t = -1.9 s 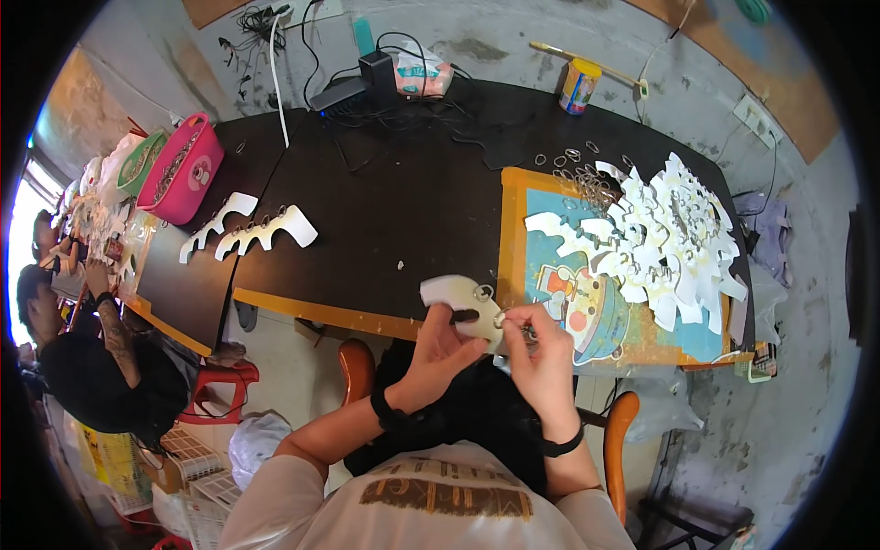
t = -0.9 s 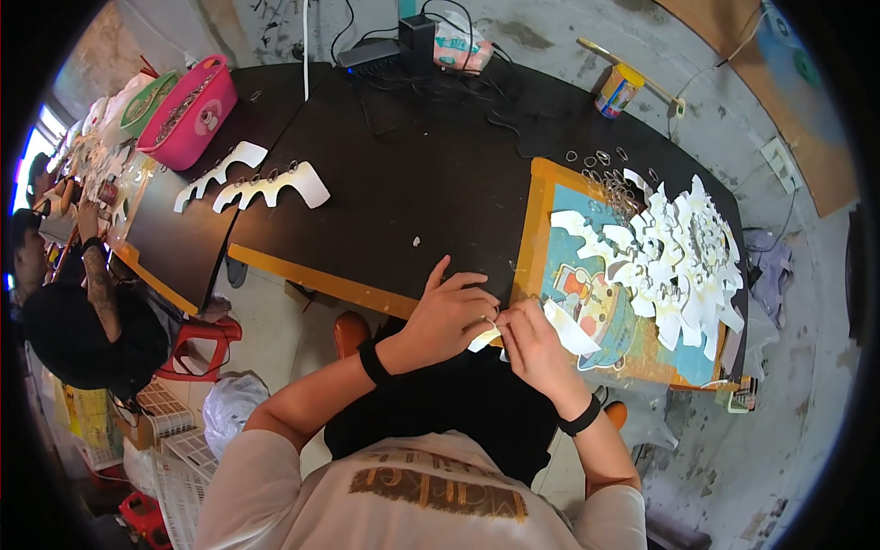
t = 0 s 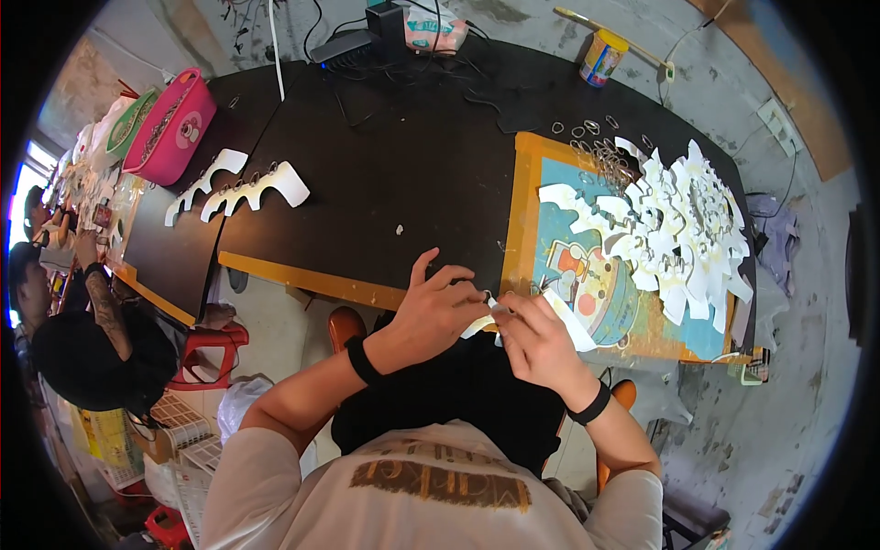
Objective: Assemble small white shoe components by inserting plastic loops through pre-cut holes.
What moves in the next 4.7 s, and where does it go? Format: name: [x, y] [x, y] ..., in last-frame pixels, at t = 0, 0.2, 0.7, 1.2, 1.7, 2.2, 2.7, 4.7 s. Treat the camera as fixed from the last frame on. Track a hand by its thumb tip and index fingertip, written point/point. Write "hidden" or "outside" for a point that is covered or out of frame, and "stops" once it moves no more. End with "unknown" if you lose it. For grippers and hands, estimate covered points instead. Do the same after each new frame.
white scalloped shoe component with loops: [523, 311] [520, 315] [522, 313] [525, 313] [526, 313] [525, 310] [524, 310] [499, 363]
left hand: [477, 312]/[484, 311] [474, 313]/[483, 311] [475, 311]/[481, 308] [467, 309]/[482, 305] [463, 314]/[474, 307] [467, 310]/[488, 297] [463, 312]/[482, 302] [486, 346]/[488, 342]
right hand: [512, 328]/[504, 312] [515, 318]/[504, 301] [511, 326]/[503, 311] [502, 336]/[495, 314] [495, 335]/[494, 316] [497, 335]/[493, 317] [493, 332]/[495, 321] [506, 352]/[515, 355]

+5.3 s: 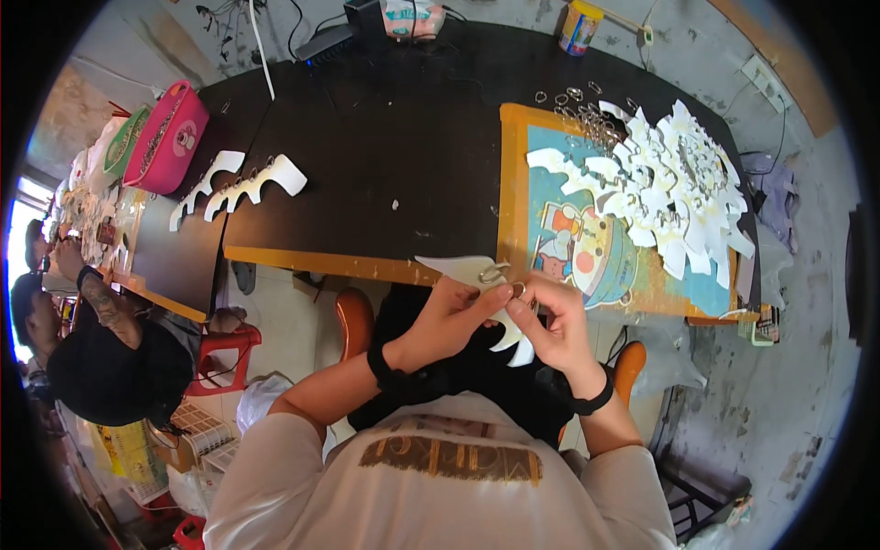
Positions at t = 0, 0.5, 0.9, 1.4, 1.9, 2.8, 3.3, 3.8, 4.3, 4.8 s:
white scalloped shoe component with loops: [495, 296] [490, 313] [488, 311] [499, 300] [493, 280] [529, 287] [534, 266] stops
left hand: [509, 290]/[514, 287] [492, 304]/[500, 303] [497, 302]/[504, 306] [486, 299]/[488, 292] [490, 268]/[489, 255] [497, 286]/[480, 249] [486, 276]/[493, 252] [485, 278]/[487, 279] stops
right hand: [512, 302]/[521, 309] [519, 293]/[512, 320] [522, 314]/[518, 323] [524, 297]/[524, 310] [516, 277]/[523, 268] [515, 269]/[514, 268] [502, 274]/[502, 270] [516, 280]/[499, 266] [521, 294]/[508, 278] [523, 297]/[507, 283]

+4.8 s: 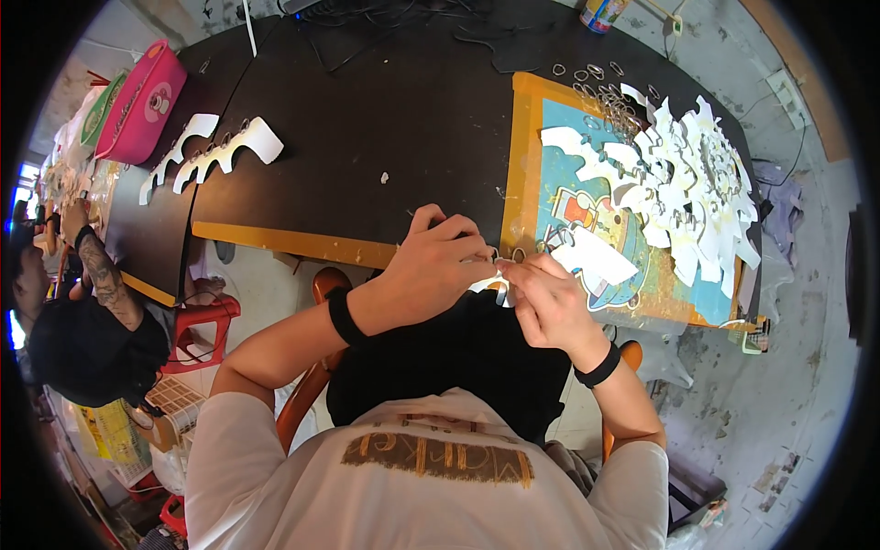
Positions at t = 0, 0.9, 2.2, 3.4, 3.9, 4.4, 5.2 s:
white scalloped shoe component with loops: [547, 261] [546, 264] [529, 263] [533, 309] [535, 327] [543, 317] [536, 323]
left hand: [476, 271]/[491, 269] [472, 271]/[490, 266] [447, 283]/[479, 276] [535, 311]/[523, 322] [529, 335]/[520, 344] [533, 301]/[535, 315] [516, 280]/[512, 290]
right hand: [526, 293]/[511, 277] [512, 305]/[497, 276] [514, 267]/[516, 242] [543, 304]/[546, 304] [544, 297]/[538, 317] [547, 309]/[550, 316] [567, 281]/[538, 291]

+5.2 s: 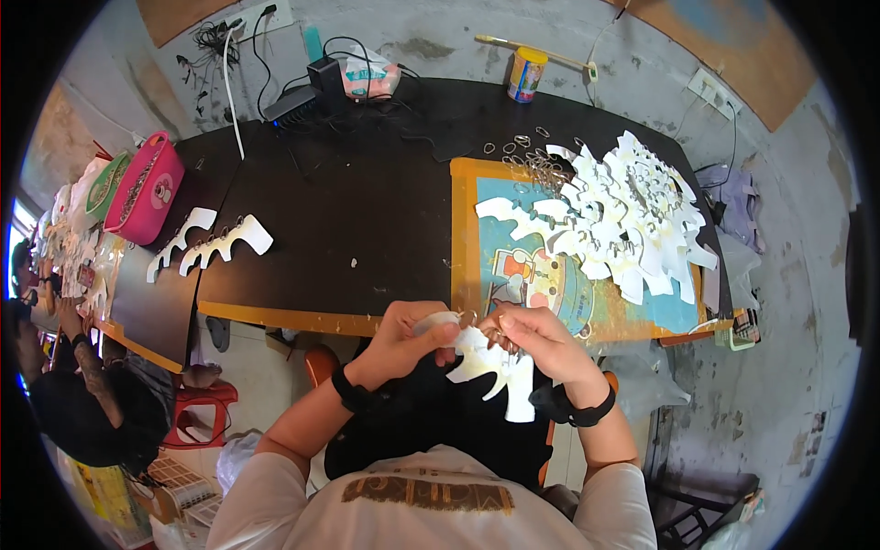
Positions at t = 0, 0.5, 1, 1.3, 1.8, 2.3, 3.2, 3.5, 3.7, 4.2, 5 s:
white scalloped shoe component with loops: [484, 360] [471, 332] [460, 352] [463, 337] [445, 323] [417, 319] [438, 309] [434, 315] [436, 316] [450, 315] [452, 333]
left hand: [457, 326]/[460, 338] [455, 321]/[474, 308] [453, 322]/[465, 321] [442, 300]/[456, 305] [467, 325]/[472, 322] [453, 320]/[455, 315] [453, 315]/[452, 309] [462, 330]/[463, 323] [464, 333]/[466, 329] [453, 316]/[456, 316] [452, 327]/[452, 308]
right hand: [502, 320]/[484, 336] [492, 336]/[497, 337] [471, 357]/[483, 359] [485, 351]/[475, 331] [493, 334]/[500, 311] [474, 325]/[482, 314] [478, 325]/[479, 320] [479, 327]/[481, 329] [475, 335]/[479, 341] [503, 337]/[489, 338] [478, 345]/[475, 351]

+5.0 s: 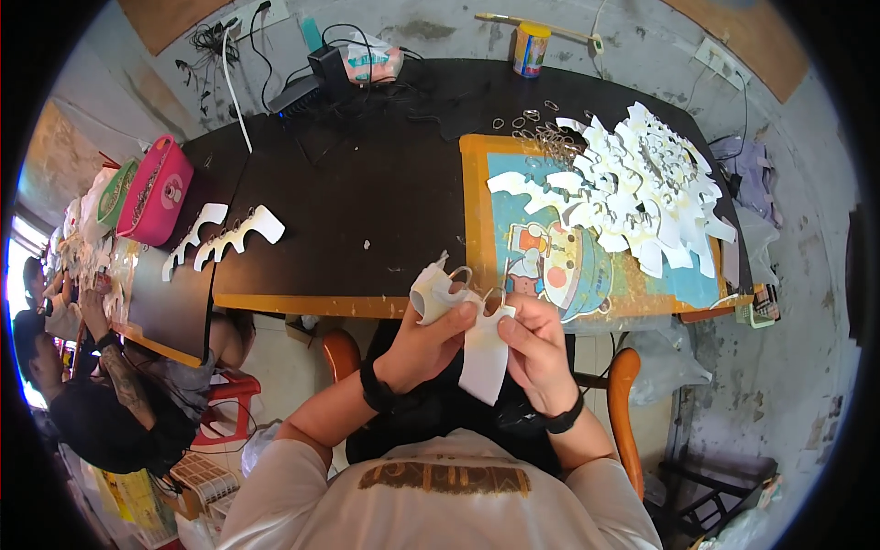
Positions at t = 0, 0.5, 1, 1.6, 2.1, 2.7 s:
white scalloped shoe component with loops: [469, 309] [468, 300] [478, 307] [476, 328] [598, 285] hidden
left hand: [468, 302]/[468, 283] [466, 293]/[464, 280] [498, 331]/[494, 303] [470, 301]/[482, 298] [514, 384]/[495, 330] [296, 245]/[283, 242]
right hand: [496, 320]/[492, 327] [497, 310]/[489, 310] [494, 289]/[489, 292] [488, 323]/[490, 323] [600, 286]/[608, 262] [551, 250]/[559, 217]

